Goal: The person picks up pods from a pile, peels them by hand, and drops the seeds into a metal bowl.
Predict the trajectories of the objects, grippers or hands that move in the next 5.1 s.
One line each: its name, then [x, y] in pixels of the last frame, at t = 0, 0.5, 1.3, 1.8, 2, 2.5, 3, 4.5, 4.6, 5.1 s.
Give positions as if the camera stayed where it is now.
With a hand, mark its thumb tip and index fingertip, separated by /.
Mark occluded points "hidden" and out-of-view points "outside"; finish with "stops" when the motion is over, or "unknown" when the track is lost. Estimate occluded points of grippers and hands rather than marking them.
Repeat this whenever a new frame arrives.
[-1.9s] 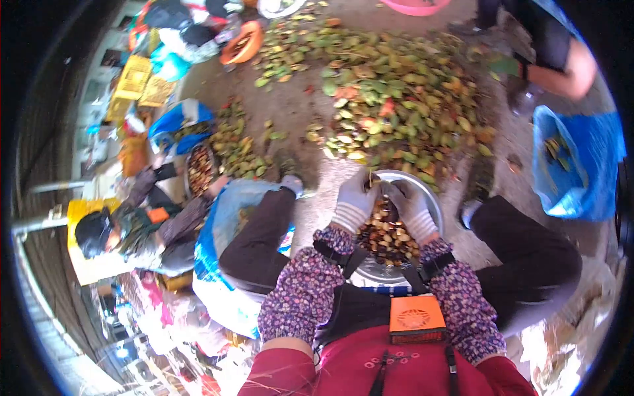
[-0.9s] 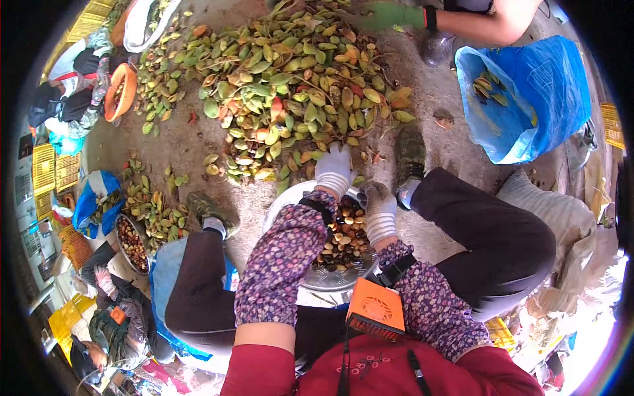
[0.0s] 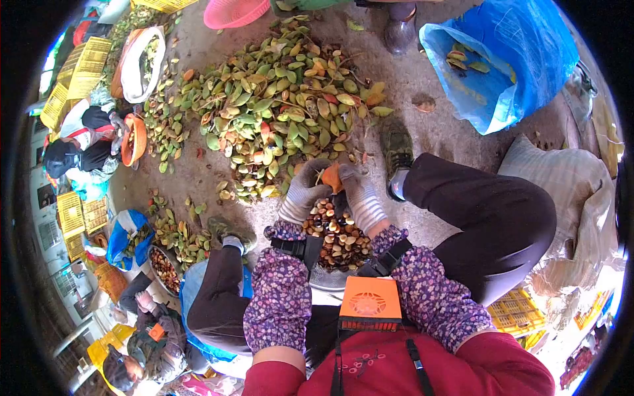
orange pod: [332, 178] [300, 196] [299, 202] [281, 193] hidden hidden hidden hidden hidden hidden
long green pod: hidden hidden hidden hidden hidden hidden [307, 213] [283, 244] [287, 246] [239, 276]
small dark knife: [340, 202] hidden hidden [315, 208] [316, 210] [318, 214] [321, 218] hidden hidden [259, 312]
left hand: [327, 191]/[325, 164] [288, 201]/[288, 178] [296, 201]/[303, 197] [291, 184]/[292, 185] [300, 178]/[289, 165] [306, 175]/[296, 169] [291, 214]/[311, 208] [281, 251]/[278, 255] [285, 254]/[280, 256] [243, 291]/[243, 272]
right hand: [342, 170]/[338, 171] [307, 198]/[308, 185] [304, 208]/[303, 202] [309, 217]/[311, 199] [324, 206]/[325, 200] [330, 193]/[331, 191] [308, 192]/[302, 189] [289, 241]/[286, 234] [291, 238]/[294, 243] [238, 302]/[245, 293]

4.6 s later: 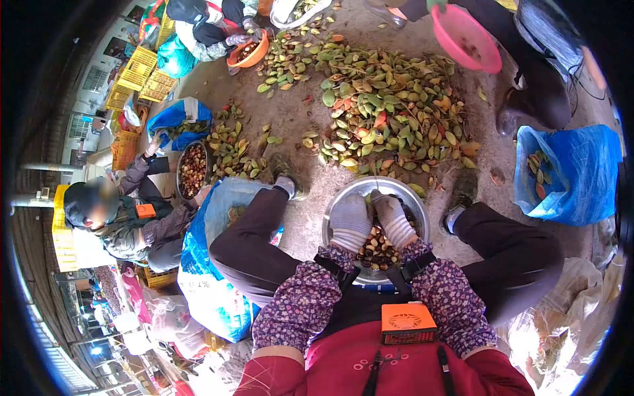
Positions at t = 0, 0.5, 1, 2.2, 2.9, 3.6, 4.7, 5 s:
long green pod: [369, 200] [345, 184] [227, 193] hidden hidden hidden hidden hidden
small yellow-green pod: [308, 143] [308, 143] [308, 143] [308, 143] [314, 145] [343, 144] [366, 212] [371, 209]
small dark knife: hidden [348, 220] [380, 198] [397, 193] [390, 191] hidden [382, 224] hidden
left hand: [370, 202]/[361, 203] [342, 196]/[343, 186] [224, 194]/[225, 193] [322, 137]/[305, 123] [324, 139]/[315, 140] [353, 149]/[350, 136] [370, 221]/[372, 212] [369, 214]/[371, 207]
right hand: [374, 198]/[369, 205] [346, 195]/[342, 199] [374, 197]/[374, 194] [400, 186]/[397, 188] [392, 183]/[389, 186] [382, 168]/[383, 165] [377, 235]/[386, 214] [373, 238]/[381, 221]

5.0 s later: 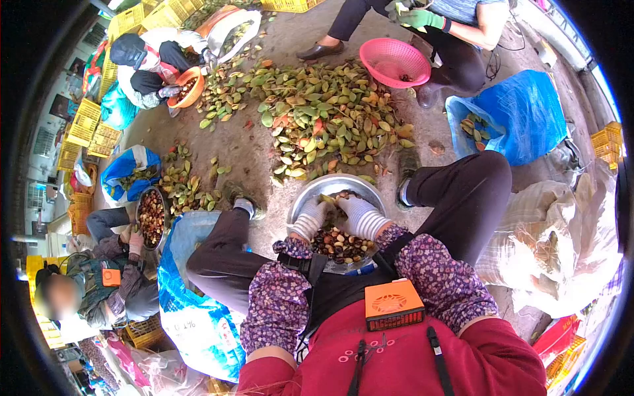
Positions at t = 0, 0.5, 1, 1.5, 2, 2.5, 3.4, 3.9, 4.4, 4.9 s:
small yellow-green pod: [328, 200] [320, 197] [339, 201] [341, 196] [341, 197] [335, 193] [308, 195] [312, 179] [303, 167] hidden
left hand: [328, 204]/[328, 199] [329, 201]/[326, 196] [339, 210]/[346, 202] [342, 196]/[341, 195] [338, 199]/[332, 195] [316, 196]/[321, 197] [302, 192]/[312, 188] [305, 185]/[314, 177] [284, 188]/[284, 180] [191, 234]/[182, 233]
right hand: [337, 221]/[340, 205] [341, 203]/[336, 194] [335, 185]/[340, 185] [338, 174]/[344, 182] [334, 181]/[336, 183] [327, 199]/[332, 182] [336, 194]/[334, 188] [317, 199]/[322, 194] [309, 196]/[303, 193] [337, 162]/[331, 164]

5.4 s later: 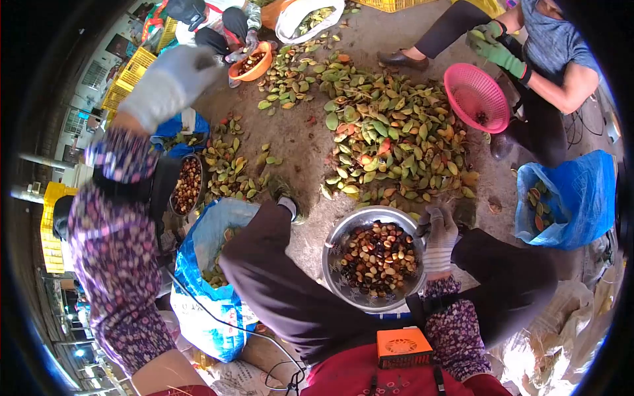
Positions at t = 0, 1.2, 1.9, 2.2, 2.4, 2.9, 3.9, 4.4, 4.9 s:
plump green pod: hidden [392, 204] [395, 224] [388, 222] [381, 224] [380, 224] hidden hidden hidden
slender green pod: hidden hidden hidden hidden hidden hidden [327, 190] [364, 186] [399, 218]
small dark knife: [423, 226] hidden hidden hidden hidden hidden [397, 231] [395, 229] [394, 236]
left hand: [224, 72]/[211, 75] [384, 197]/[391, 199] [385, 227]/[387, 226] [378, 218]/[382, 224] [372, 214]/[376, 222] [370, 215]/[367, 220] [333, 192]/[320, 192] [360, 188]/[367, 191] [396, 226]/[395, 223]
right hand: [436, 210]/[429, 207] [390, 211]/[389, 206] [391, 222]/[393, 219] [390, 224]/[385, 218] [382, 230]/[380, 218] [377, 230]/[384, 219] [402, 216]/[396, 220] [398, 212]/[395, 210] [401, 217]/[398, 215]

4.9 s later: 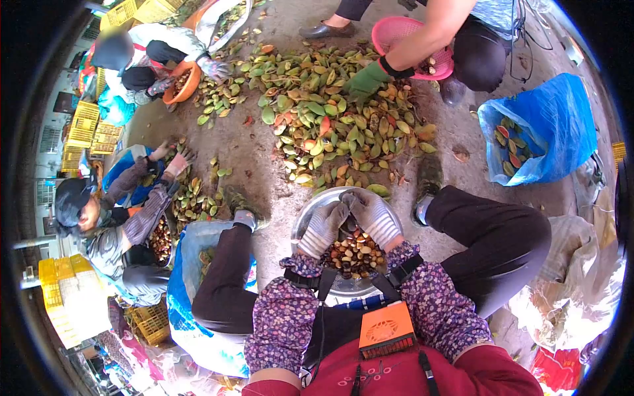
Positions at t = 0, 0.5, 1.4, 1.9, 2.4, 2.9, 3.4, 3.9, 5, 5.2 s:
slender green pod: [346, 199] [336, 215] [343, 204] hidden hidden hidden hidden hidden hidden hidden
yellow-orange pod: hidden hidden hidden [302, 164] [302, 164] [302, 164] [343, 191] [346, 208] [334, 213] [298, 218]
small dark knife: [346, 219] [345, 228] hidden hidden [354, 213] hidden hidden hidden hidden [329, 238]
left hand: [343, 208]/[345, 205] [335, 210]/[342, 210] [343, 202]/[339, 210] [353, 201]/[351, 200] [296, 174]/[293, 182] [304, 166]/[308, 172] [328, 187]/[333, 189] [347, 211]/[340, 207] [323, 224]/[325, 223] [299, 224]/[293, 222]
right hand: [345, 198]/[345, 196] [340, 211]/[336, 202] [348, 214]/[346, 200] [356, 217]/[357, 200] [348, 195]/[348, 204] [351, 194]/[351, 198] [351, 190]/[350, 190] [348, 193]/[346, 199] [333, 215]/[330, 210] [326, 222]/[320, 220]

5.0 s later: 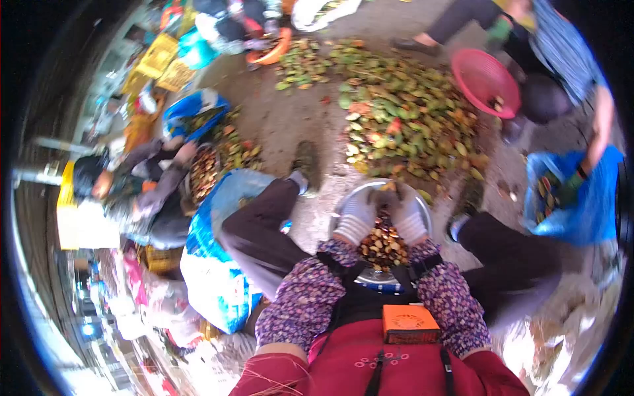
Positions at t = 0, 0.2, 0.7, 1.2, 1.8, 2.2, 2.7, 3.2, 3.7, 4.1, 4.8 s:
yellow-orange pod: [389, 186] [364, 173] hidden hidden hidden hidden hidden hidden hidden hidden hidden
yellow pod: hidden hidden hidden hidden hidden [401, 168] [411, 156] [410, 166] [392, 170] [375, 174] hidden
small dark knife: hidden [380, 203] hidden hidden [404, 204] [403, 182] [416, 170] hidden hidden hidden [413, 195]
left hand: [376, 194]/[377, 195] [362, 179]/[355, 179] [230, 191]/[220, 199] [345, 112]/[339, 111] [354, 144]/[351, 148] [394, 169]/[396, 162] [404, 150]/[408, 159] [409, 168]/[404, 171] [383, 167]/[387, 178] [372, 172]/[372, 173] [359, 146]/[358, 131]
right hand: [387, 189]/[385, 186] [384, 187]/[377, 186] [384, 216]/[384, 211] [400, 187]/[400, 186] [407, 198]/[405, 198] [413, 168]/[406, 171] [429, 157]/[415, 158] [415, 164]/[409, 171] [391, 166]/[393, 167] [390, 178]/[395, 169] [417, 187]/[416, 186]

